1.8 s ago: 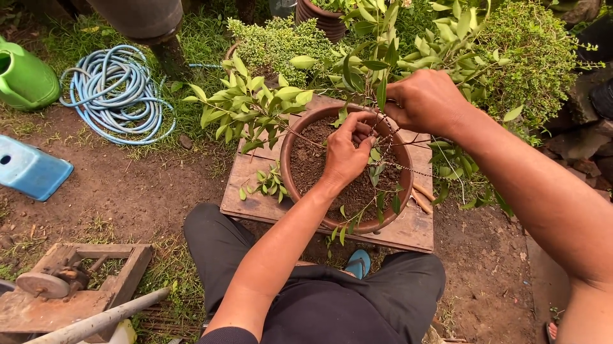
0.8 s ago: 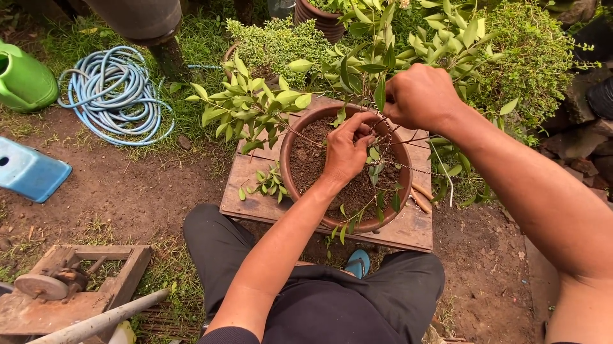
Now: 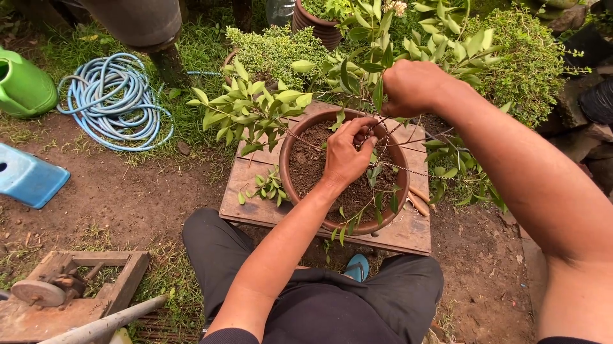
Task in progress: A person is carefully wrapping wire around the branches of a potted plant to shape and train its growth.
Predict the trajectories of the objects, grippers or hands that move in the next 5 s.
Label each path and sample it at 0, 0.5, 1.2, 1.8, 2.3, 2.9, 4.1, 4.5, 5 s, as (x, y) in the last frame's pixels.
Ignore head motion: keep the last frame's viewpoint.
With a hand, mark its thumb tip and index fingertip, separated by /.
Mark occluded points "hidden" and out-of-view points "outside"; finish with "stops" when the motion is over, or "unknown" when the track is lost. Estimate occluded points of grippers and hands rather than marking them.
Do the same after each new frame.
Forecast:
thin silver training wire: (412, 110) (403, 101) (415, 115) (423, 100) (439, 114) (422, 106) (437, 69) (421, 71) (400, 88)
left hand: (374, 140)/(373, 120) (376, 125)/(375, 118) (375, 125)/(374, 124) (375, 126)/(373, 125) (372, 123)/(370, 121) (377, 125)/(377, 121) (377, 128)/(375, 123) (384, 128)/(377, 125) (379, 128)/(373, 116)
right hand: (385, 112)/(405, 107) (387, 97)/(398, 107) (420, 116)/(414, 111) (415, 109)/(410, 111) (418, 124)/(412, 123) (406, 120)/(396, 119) (385, 93)/(383, 88) (385, 89)/(381, 85) (394, 89)/(389, 91)

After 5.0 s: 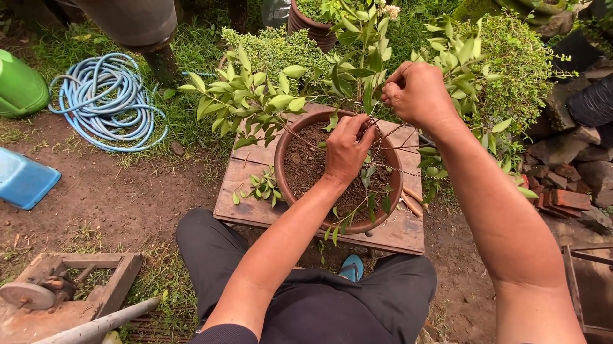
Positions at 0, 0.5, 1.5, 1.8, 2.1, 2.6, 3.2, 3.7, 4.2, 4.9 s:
thin silver training wire: (393, 88) (404, 88) (436, 128) (430, 113) (397, 115) (400, 122) (395, 122) (448, 124) (452, 115) (433, 77)
left hand: (372, 128)/(367, 116) (372, 126)/(370, 120) (369, 125)/(364, 123) (370, 126)/(364, 128) (370, 129)/(369, 127) (370, 122)/(368, 116) (362, 126)/(364, 121) (366, 124)/(366, 123) (369, 128)/(367, 122) (370, 124)/(369, 128)
right hand: (387, 89)/(382, 90) (409, 72)/(401, 78) (481, 130)/(475, 120) (505, 125)/(483, 120) (560, 190)/(595, 176) (414, 201)/(423, 186) (392, 115)/(392, 115) (407, 131)/(400, 134) (398, 131)/(401, 133) (381, 108)/(386, 112)

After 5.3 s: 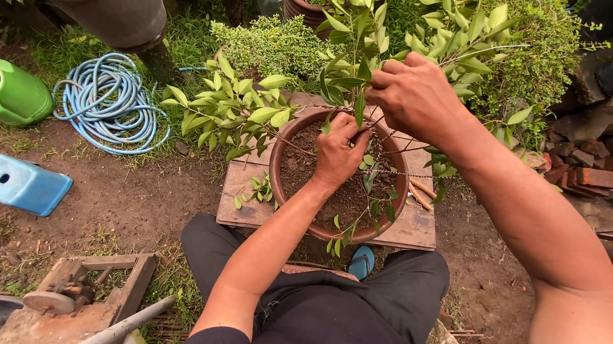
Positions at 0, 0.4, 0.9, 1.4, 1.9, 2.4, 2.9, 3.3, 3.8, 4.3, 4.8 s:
thin silver training wire: (443, 63) (448, 61) (423, 60) (395, 87) (395, 101) (402, 110) (403, 116) (405, 120) (408, 123) (386, 104) (425, 58)
right hand: (369, 97)/(371, 99) (374, 95)/(384, 106) (396, 96)/(405, 112) (386, 97)/(391, 99) (404, 121)/(395, 112) (404, 115)/(396, 117) (414, 120)/(404, 119) (419, 129)/(412, 127) (400, 127)/(403, 134) (376, 95)/(383, 105) (369, 89)/(375, 83)

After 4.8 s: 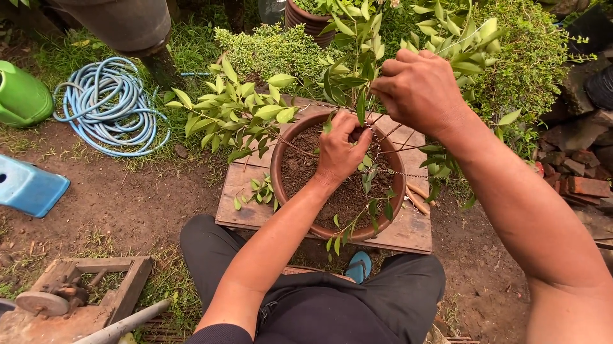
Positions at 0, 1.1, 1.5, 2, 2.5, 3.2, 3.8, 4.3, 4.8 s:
thin silver training wire: (421, 62) (410, 71) (402, 109) (390, 119) (391, 117) (382, 108) (377, 98) (377, 90) (372, 95)
left hand: (369, 128)/(362, 131) (368, 127)/(373, 113) (367, 124)/(368, 114) (364, 122)/(367, 118) (365, 127)/(368, 120) (367, 121)/(369, 122) (375, 125)/(365, 126) (371, 125)/(363, 128) (368, 123)/(368, 113)
right hand: (369, 91)/(375, 85) (396, 87)/(407, 102) (409, 113)/(401, 104) (390, 119)/(392, 124) (401, 124)/(399, 124) (384, 119)/(384, 124) (371, 97)/(388, 103) (384, 88)/(391, 95) (376, 99)/(362, 88)

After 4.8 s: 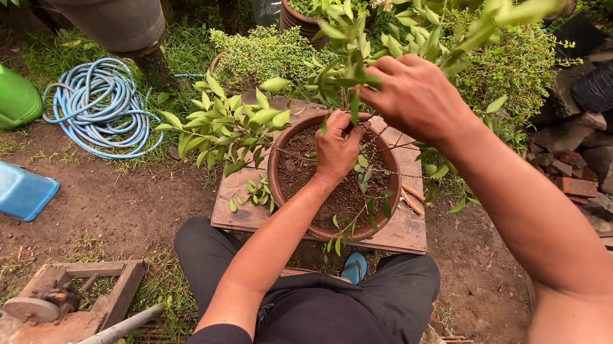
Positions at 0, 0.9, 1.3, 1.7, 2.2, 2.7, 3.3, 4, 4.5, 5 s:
thin silver training wire: (369, 96) (382, 121) (376, 115) (375, 104) (380, 97) (385, 99) (392, 99) (399, 102) (395, 95) (378, 78)
left hand: (364, 123)/(364, 114) (365, 121)/(363, 120) (365, 122)/(366, 121) (366, 120)/(367, 118) (363, 116)/(361, 124) stops
right hand: (372, 100)/(360, 88) (389, 128)/(390, 130) (379, 117)/(382, 120) (374, 95)/(375, 102) (383, 99)/(381, 101) (382, 115)/(379, 109) (401, 103)/(399, 98) (415, 104)/(416, 101) (415, 104)/(403, 96) (382, 60)/(411, 95)

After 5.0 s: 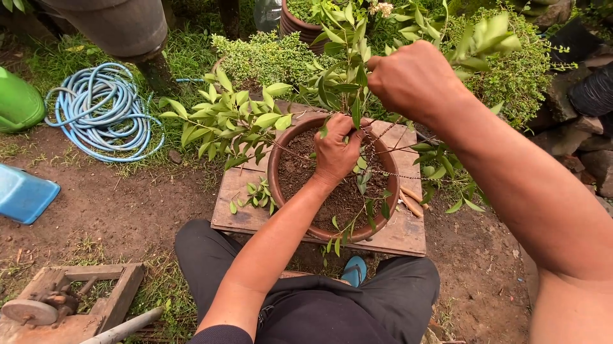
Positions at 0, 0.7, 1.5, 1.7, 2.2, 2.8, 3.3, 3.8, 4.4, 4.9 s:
thin silver training wire: (375, 81) (388, 95) (417, 101) (369, 107) (358, 108) (373, 99) (364, 101) (362, 103) (362, 104) (368, 112)
left hand: (366, 126)/(360, 131) (362, 127)/(361, 128) (359, 125)/(357, 128) (360, 128)/(354, 118) (342, 126)/(339, 120) (403, 91)/(398, 72) (370, 105)/(367, 92) (364, 108)/(367, 92) (356, 122)/(355, 89) (365, 128)/(380, 101)
right hand: (379, 64)/(407, 98) (399, 99)/(394, 103) (429, 105)/(427, 99) (480, 55)/(487, 38) (385, 221)/(393, 207) (383, 224)/(377, 212) stops

